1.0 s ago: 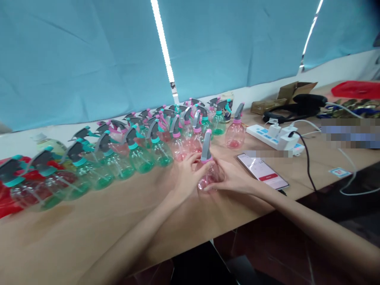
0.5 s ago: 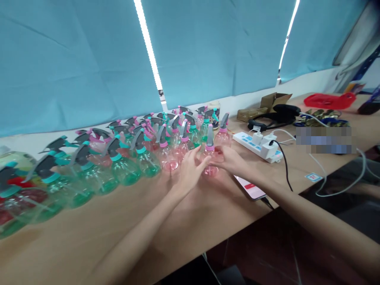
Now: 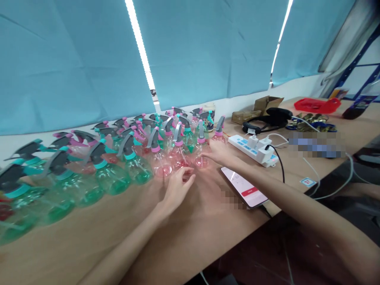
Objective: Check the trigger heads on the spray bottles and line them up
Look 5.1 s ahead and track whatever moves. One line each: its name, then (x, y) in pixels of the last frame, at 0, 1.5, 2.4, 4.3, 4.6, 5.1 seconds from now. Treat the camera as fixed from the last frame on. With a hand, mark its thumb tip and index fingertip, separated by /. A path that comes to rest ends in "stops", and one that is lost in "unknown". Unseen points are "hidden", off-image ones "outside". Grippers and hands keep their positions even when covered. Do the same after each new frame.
pink spray bottle with grey trigger head: (218, 139) (219, 144) (121, 215) (115, 218) (111, 220) (119, 216)
left hand: (194, 175)/(194, 172) (208, 174)/(211, 173) (140, 189)/(134, 169) (131, 193)/(136, 192) (130, 196)/(132, 195) (132, 193)/(135, 192)
right hand: (200, 155)/(204, 144) (214, 149)/(221, 139) unknown

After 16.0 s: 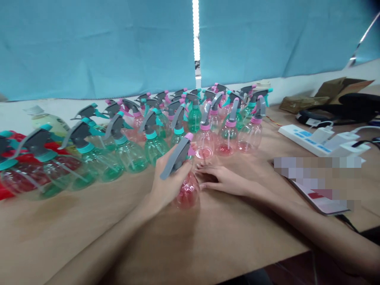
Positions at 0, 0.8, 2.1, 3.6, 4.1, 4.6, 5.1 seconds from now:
pink spray bottle with grey trigger head: (186, 184) (247, 178) (278, 128) hidden hidden hidden (276, 133)
green spray bottle with grey trigger head: (21, 177) (21, 177) (21, 177) (21, 177) outside hidden (157, 201)
left hand: (187, 162)/(190, 161) (268, 158)/(258, 146) (249, 187)/(245, 168) (40, 215)/(40, 206) unknown
right hand: (200, 188)/(193, 171) (242, 202)/(237, 156) (274, 133)/(271, 120) (114, 225)/(115, 208) (96, 226)/(100, 210) (99, 245)/(104, 208) (167, 220)/(167, 179)

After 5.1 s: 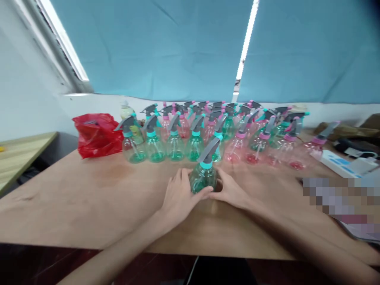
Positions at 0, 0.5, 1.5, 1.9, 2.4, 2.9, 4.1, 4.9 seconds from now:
green spray bottle with grey trigger head: (204, 176) (234, 178) (228, 170) (225, 167) stops
left hand: (209, 188)/(195, 176) (252, 163)/(248, 147) unknown
right hand: (204, 195)/(205, 167) (231, 202)/(225, 162) (230, 180)/(225, 167) stops

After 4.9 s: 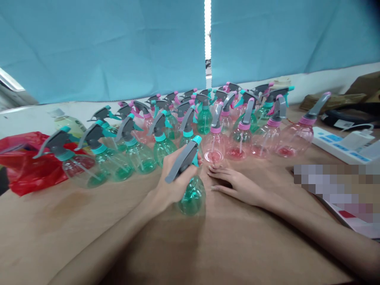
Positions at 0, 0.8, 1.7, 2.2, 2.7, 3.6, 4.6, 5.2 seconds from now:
left hand: (195, 167)/(195, 167) (194, 165)/(199, 161) (196, 165)/(201, 157) (194, 166)/(199, 161) (192, 168)/(195, 165) (196, 164)/(202, 153) (194, 166)/(200, 160) (194, 168)/(196, 165)

